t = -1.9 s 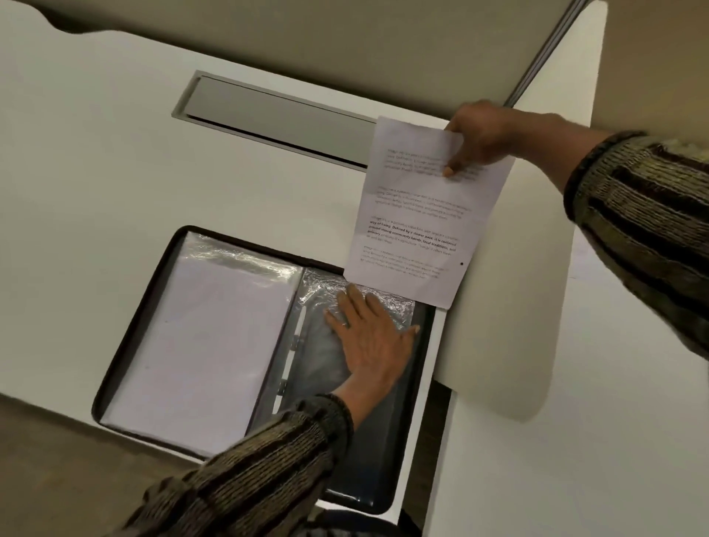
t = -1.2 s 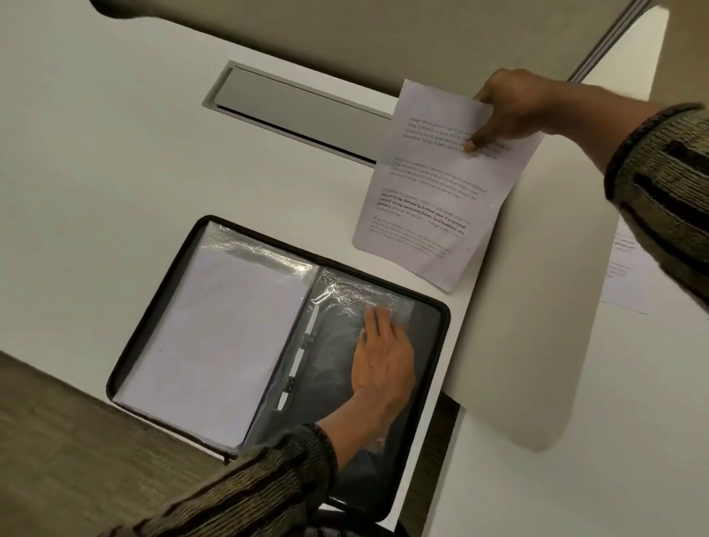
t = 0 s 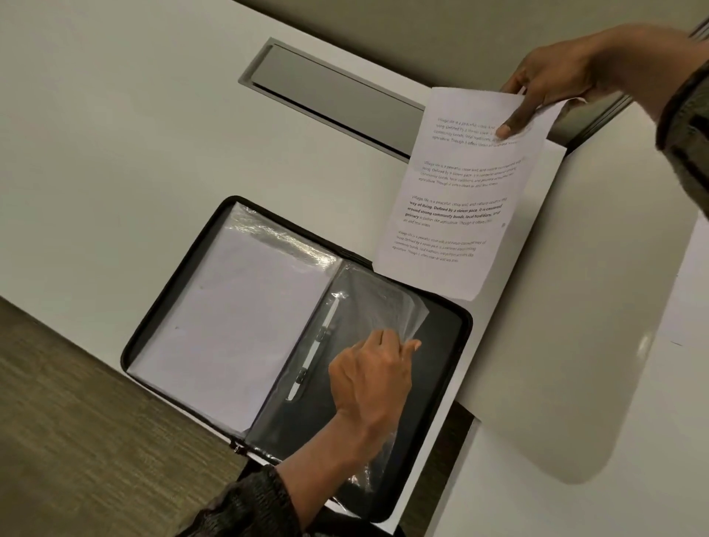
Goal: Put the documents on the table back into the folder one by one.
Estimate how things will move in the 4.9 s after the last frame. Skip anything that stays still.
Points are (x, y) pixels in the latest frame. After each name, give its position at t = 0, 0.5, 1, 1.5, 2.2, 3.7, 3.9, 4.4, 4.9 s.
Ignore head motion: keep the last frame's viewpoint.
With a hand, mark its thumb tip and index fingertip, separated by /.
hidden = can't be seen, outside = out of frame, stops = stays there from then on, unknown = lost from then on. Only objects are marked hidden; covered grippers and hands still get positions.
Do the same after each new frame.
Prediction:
printed white paper sheet: (456, 193) (445, 206) (418, 208) (415, 217) (407, 255) (379, 333) (374, 356) (361, 381) (350, 394)
left hand: (412, 341)/(389, 358) (415, 345)/(391, 355) (416, 348)/(391, 353) (429, 349)/(392, 351) (440, 419)/(417, 344) (334, 405)/(306, 346) (328, 407)/(298, 345) (296, 408)/(281, 348) (287, 415)/(281, 350)
right hand: (502, 151)/(498, 138) (474, 163)/(476, 149) (451, 165)/(447, 150) (447, 173)/(443, 159) (434, 222)/(435, 208) (382, 251)/(386, 248) (374, 275)/(380, 270) (366, 301)/(379, 280) (380, 309)/(377, 293)

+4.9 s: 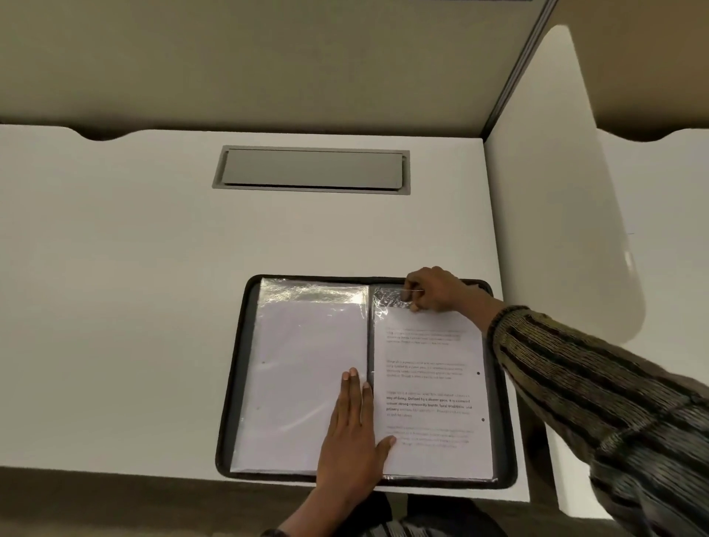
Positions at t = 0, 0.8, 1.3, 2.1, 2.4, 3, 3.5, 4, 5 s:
blue zip folder with plastic sleeves: (369, 376) (369, 376) (369, 376) (369, 376) (369, 376) (367, 384) (371, 402) (366, 390) (360, 377)
left hand: (394, 431)/(362, 378) (389, 438)/(365, 381) (396, 433)/(366, 379) (301, 386)/(266, 384) (294, 381)/(246, 380) (272, 379)/(261, 388) (364, 389)/(360, 395) (424, 387)/(413, 393) (398, 464)/(382, 369)
right hand: (418, 309)/(411, 297) (422, 314)/(418, 292) (387, 368)/(397, 325) (390, 420)/(399, 367) (354, 438)/(354, 386) (332, 430)/(350, 384) (327, 459)/(363, 385) (452, 418)/(454, 395) (430, 413)/(445, 366)

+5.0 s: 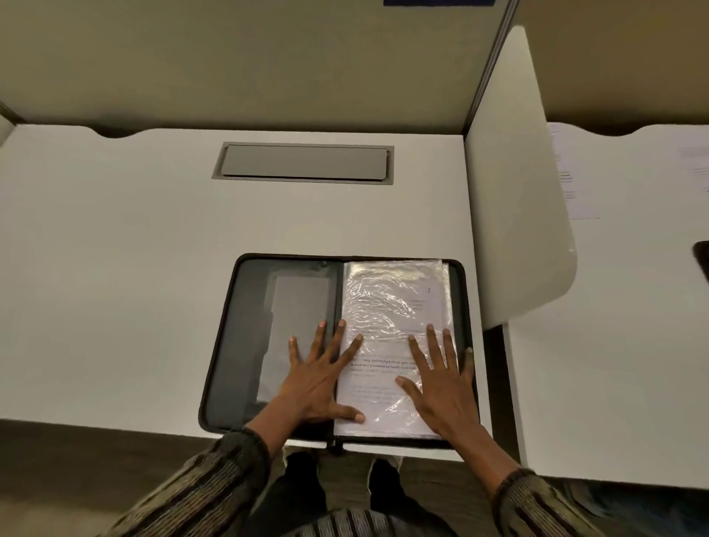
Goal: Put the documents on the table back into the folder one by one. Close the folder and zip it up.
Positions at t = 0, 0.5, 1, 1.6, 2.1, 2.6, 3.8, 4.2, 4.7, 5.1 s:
blue zip folder with plastic sleeves: (338, 345) (293, 329) (262, 314) (263, 311) (244, 310) (282, 310) (331, 313) stops
left hand: (367, 420)/(357, 335) (310, 396)/(305, 318) (260, 359)/(260, 299) (185, 314)/(146, 305) (137, 270)/(134, 273) (235, 289)/(241, 292) (236, 414)/(251, 404) (241, 407)/(255, 401) (234, 406)/(247, 403) (250, 405)/(252, 400)
right hand: (400, 376)/(416, 334) (349, 363)/(364, 320) (313, 348)/(328, 306) (320, 344)/(341, 309) (351, 343)/(353, 313) (233, 299)/(248, 290) (296, 383)/(300, 389) (229, 404)/(248, 413) (258, 416)/(254, 414) (251, 406)/(256, 411)

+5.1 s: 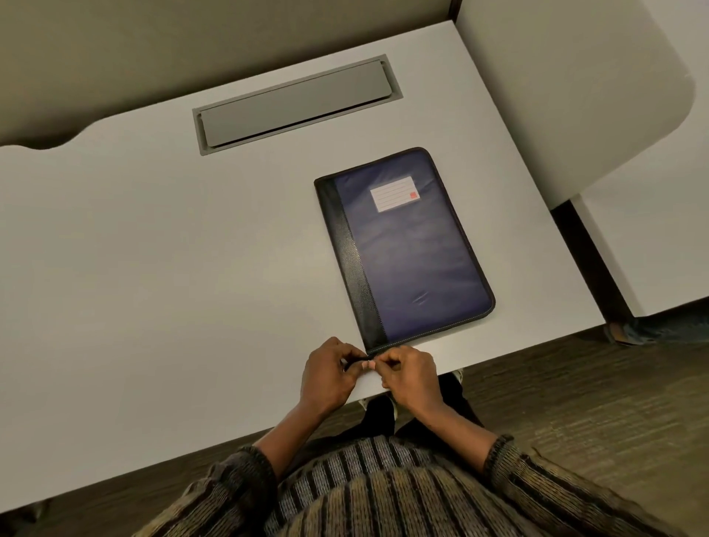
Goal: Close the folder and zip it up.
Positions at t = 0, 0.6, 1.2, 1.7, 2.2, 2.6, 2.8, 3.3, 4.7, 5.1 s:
blue zip folder with plastic sleeves: (403, 248) (404, 247) (403, 247) (405, 241) (406, 240) (406, 241) (408, 241) (413, 236) stops
left hand: (369, 362)/(367, 357) (359, 353)/(360, 356) (356, 353)/(357, 357) (429, 340)/(396, 281) (418, 338)/(394, 285) (415, 339)/(395, 286) (429, 342)/(396, 285) (484, 247)/(434, 207) (477, 250)/(436, 209) (455, 241)/(421, 211)
right hand: (370, 362)/(377, 365) (388, 360)/(396, 369) (450, 339)/(456, 348) (453, 335)/(462, 340) (498, 311)/(506, 311) (493, 288)/(499, 283) (493, 286)/(496, 280) (496, 289)/(495, 286) (488, 260)/(490, 261) (485, 252)/(485, 252)

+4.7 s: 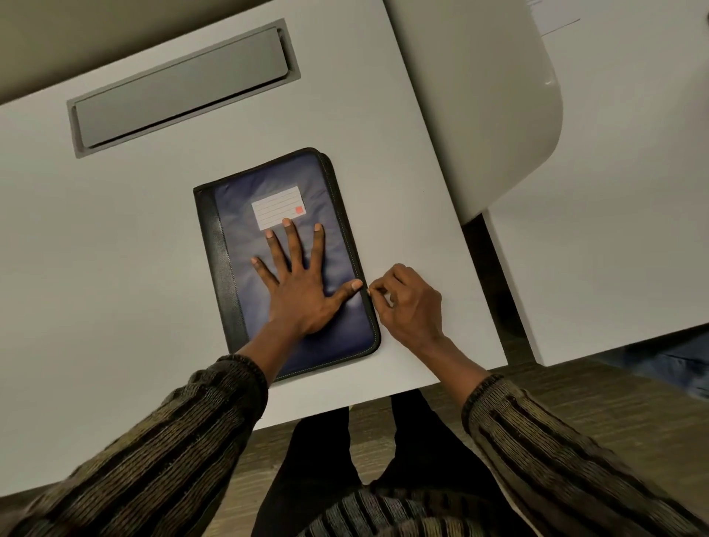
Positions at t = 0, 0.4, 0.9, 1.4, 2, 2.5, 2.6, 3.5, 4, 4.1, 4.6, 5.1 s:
left hand: (360, 280)/(317, 228) (337, 267)/(302, 230) (339, 268)/(301, 230) (338, 268)/(301, 230) (328, 258)/(294, 219) (329, 260)/(294, 220) (330, 260)/(295, 219) (335, 242)/(291, 195) (338, 249)/(289, 195) (336, 245)/(287, 196) (332, 252)/(278, 173) (322, 179)/(274, 166)
right hand: (377, 288)/(380, 289) (374, 279)/(376, 279) (373, 276)/(377, 278) (373, 273)/(376, 274) (372, 279)/(373, 278) (372, 268)/(375, 270) (370, 264)/(372, 263) (370, 261)/(368, 259) (363, 246)/(364, 241) (363, 247)/(363, 242) (361, 236)/(365, 235) (358, 229)/(361, 225)

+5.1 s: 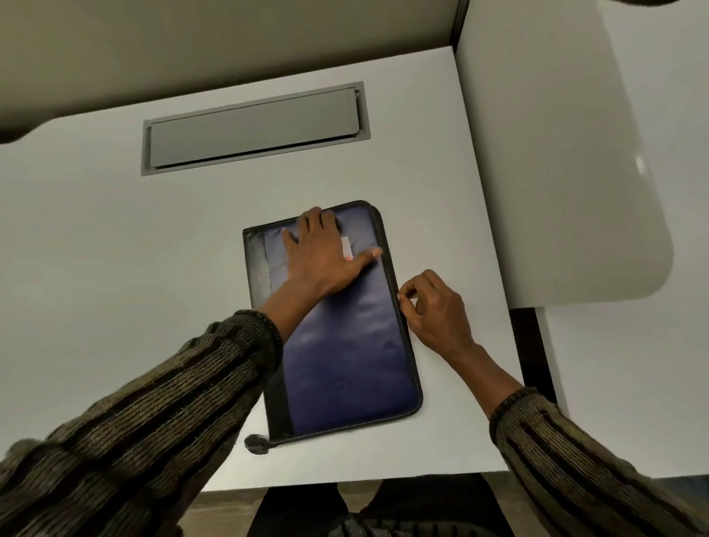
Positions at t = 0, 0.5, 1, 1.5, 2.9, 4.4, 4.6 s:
left hand: (382, 246)/(332, 220) (397, 246)/(347, 208) (396, 245)/(352, 208) (395, 243)/(350, 203) (392, 250)/(353, 212) (378, 249)/(336, 212) (378, 249)/(334, 211)
right hand: (405, 296)/(408, 293) (406, 300)/(408, 298) (407, 297)/(408, 294) (412, 297)/(414, 300) (409, 287)/(407, 289) (403, 240)/(400, 238) (401, 228)/(397, 225)

